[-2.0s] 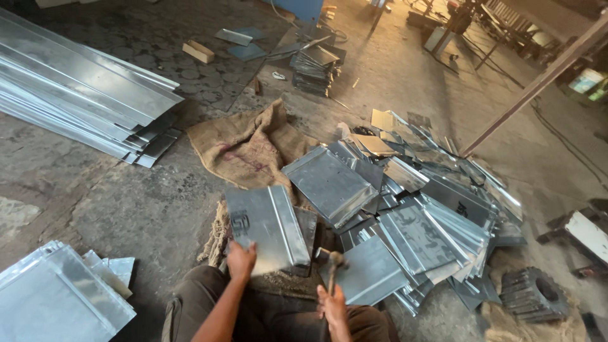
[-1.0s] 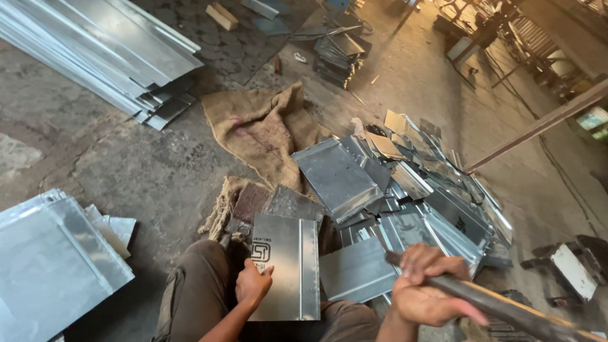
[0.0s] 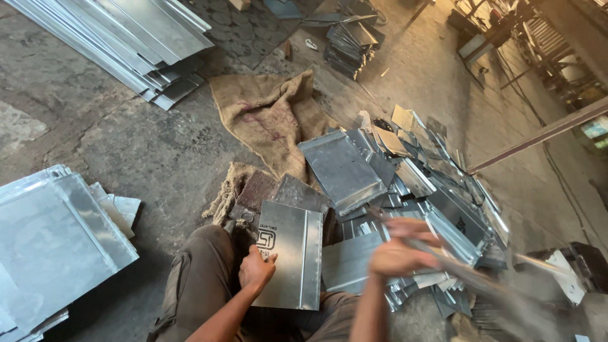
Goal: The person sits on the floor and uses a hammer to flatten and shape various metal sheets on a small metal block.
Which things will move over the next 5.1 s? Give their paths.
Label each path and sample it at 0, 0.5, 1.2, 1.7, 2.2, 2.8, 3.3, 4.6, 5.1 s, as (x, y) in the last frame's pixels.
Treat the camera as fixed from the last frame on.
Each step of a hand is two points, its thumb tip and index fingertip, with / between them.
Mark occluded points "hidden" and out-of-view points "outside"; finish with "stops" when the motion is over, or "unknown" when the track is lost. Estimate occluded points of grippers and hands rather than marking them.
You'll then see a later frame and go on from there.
hammer: (470, 277) (431, 215) (430, 236) (318, 243) (513, 281) (455, 221) (341, 227) (329, 229) (375, 251)
ribbed metal sheet with black logo: (289, 256) (289, 252) (289, 250) (289, 250) (291, 248) (293, 247) (289, 251) (291, 253) (299, 220)
left hand: (274, 255)/(258, 254) (275, 252)/(259, 250) (272, 247)/(258, 245) (274, 248)/(259, 246) (276, 247)/(260, 246) (277, 245)/(261, 244) (274, 246)/(259, 243) (274, 245)/(257, 244) (292, 217)/(280, 196)
right hand: (428, 267)/(417, 239) (412, 238)/(395, 228) (411, 251)/(399, 250) (335, 252)/(336, 254) (491, 278)/(475, 255) (424, 245)/(409, 235) (338, 241)/(330, 249) (327, 244)/(322, 250) (370, 269)/(356, 272)

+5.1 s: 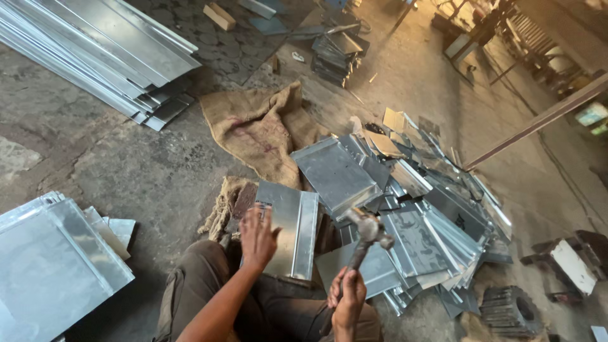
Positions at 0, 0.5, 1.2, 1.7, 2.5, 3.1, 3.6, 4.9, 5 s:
hammer: (359, 255) (404, 263) (434, 269) (355, 232) (408, 242) (350, 220) (311, 237) (336, 239) (337, 238)
ribbed metal sheet with black logo: (285, 231) (282, 199) (286, 189) (282, 187) (281, 190) (280, 189) (279, 188) (278, 194) (277, 194)
left hand: (278, 228)/(265, 208) (286, 203)/(281, 186) (290, 198)/(256, 178) (283, 193)/(254, 171) (282, 194)/(259, 178) (279, 193)/(255, 181) (279, 195)/(256, 181) (276, 197)/(253, 185) (275, 198)/(252, 184)
right hand: (355, 273)/(342, 277) (390, 277)/(379, 270) (445, 282)/(431, 263) (350, 245)/(345, 246) (391, 257)/(385, 261) (342, 242)/(341, 248) (306, 253)/(308, 260) (325, 269)/(337, 252) (323, 267)/(336, 251)

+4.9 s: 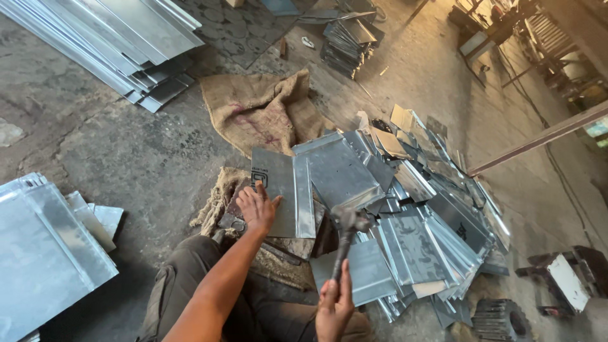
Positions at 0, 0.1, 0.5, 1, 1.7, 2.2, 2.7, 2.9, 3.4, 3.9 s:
hammer: (343, 249) (344, 249) (343, 248) (334, 247) (354, 274) (354, 282) (360, 282) (360, 284) (353, 272) (310, 257)
ribbed metal sheet with black logo: (282, 194) (282, 194) (281, 194) (283, 196) (280, 224) (334, 192) (292, 242) (288, 243) (282, 251) (279, 272)
left hand: (280, 198)/(256, 184) (279, 198)/(256, 182) (279, 198)/(258, 185) (279, 199)/(255, 184) (267, 217)/(242, 213) (309, 211)/(312, 205) (267, 246)/(287, 235) (248, 233)/(261, 211) (265, 255)/(248, 248) (265, 268)/(251, 263)
right hand: (330, 282)/(343, 263) (328, 279)/(342, 262) (333, 280)/(343, 262) (327, 280)/(334, 263) (347, 287)/(355, 275) (362, 295)/(355, 288) (349, 291)/(358, 284) (346, 290)/(362, 282) (344, 289)/(357, 275) (306, 276)/(308, 278)

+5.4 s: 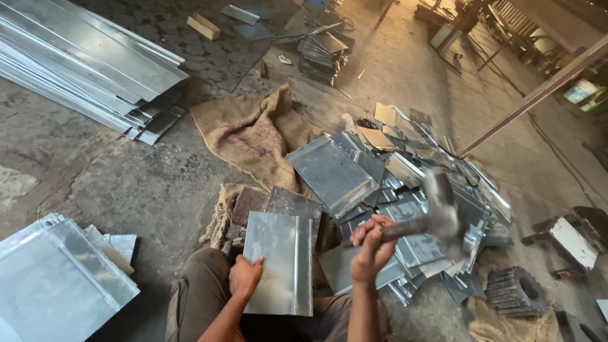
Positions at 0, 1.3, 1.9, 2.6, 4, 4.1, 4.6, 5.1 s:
hammer: (410, 228) (361, 214) (346, 229) (332, 241) (343, 249) (344, 252) (425, 247) (337, 240)
ribbed metal sheet with black logo: (277, 263) (280, 265) (279, 264) (280, 265) (278, 222) (278, 223) (279, 200) (277, 201)
left hand: (262, 258)/(245, 262) (261, 259)/(245, 263) (262, 259)/(247, 263) (262, 257)/(247, 262) (269, 224)/(250, 211) (280, 229)/(267, 212) (283, 213)/(275, 196) (280, 212)/(275, 196)
right hand: (375, 234)/(374, 224) (350, 233)/(344, 230) (338, 247)/(337, 247) (322, 253)/(318, 260) (344, 272)/(337, 273) (348, 273)/(339, 276) (408, 266)/(397, 248) (343, 256)/(332, 262)

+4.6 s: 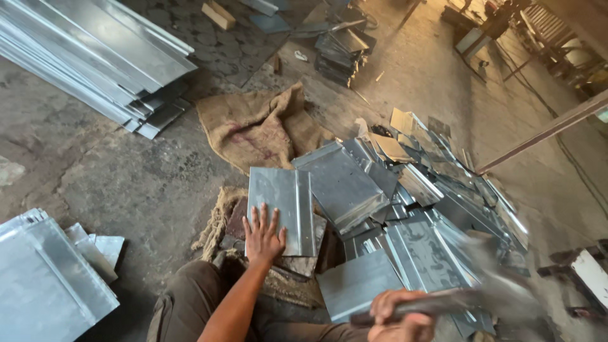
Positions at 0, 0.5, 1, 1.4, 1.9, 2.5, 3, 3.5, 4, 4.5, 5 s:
hammer: (447, 300) (341, 263) (316, 269) (437, 292) (345, 251) (344, 244) (317, 253) (315, 259) (313, 267) (338, 262) (318, 263)
right hand: (425, 321)/(413, 295) (346, 282)/(333, 285) (318, 272)/(316, 281) (409, 289)/(399, 257) (335, 278)/(330, 283) (336, 257)/(337, 256) (314, 268)/(323, 257) (313, 270)/(324, 255) (311, 281)/(322, 264) (331, 280)/(346, 261) (317, 272)/(328, 255)

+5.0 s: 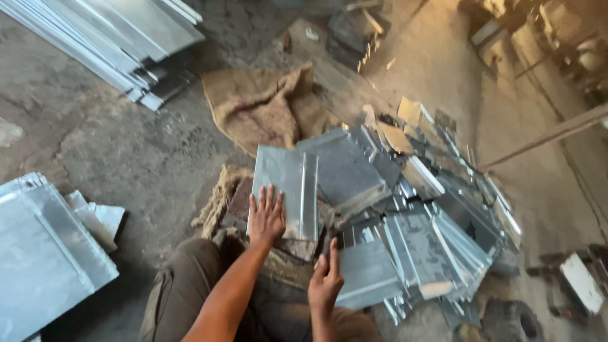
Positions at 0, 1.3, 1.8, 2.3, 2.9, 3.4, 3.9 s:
hammer: (325, 249) (320, 283) hidden hidden (303, 290) (298, 273) (299, 265)
ribbed metal sheet with black logo: (284, 193) (270, 220) (171, 195) (28, 262) (90, 246) hidden hidden
plain ribbed metal sheet: (364, 276) (364, 276) (364, 276) (364, 276) (364, 276) (360, 274) (354, 264)
left hand: (282, 207)/(279, 188) (236, 219)/(228, 222) (115, 220)/(122, 220) (58, 305)/(23, 321) (325, 281)/(322, 268) (342, 280)/(337, 259) (347, 283)/(339, 249)
right hand: (323, 258)/(335, 241) (311, 282)/(323, 267) (305, 281)/(317, 265) (281, 280)/(298, 265) (311, 297)/(323, 285) (349, 296)/(357, 293) (346, 291)/(351, 290)

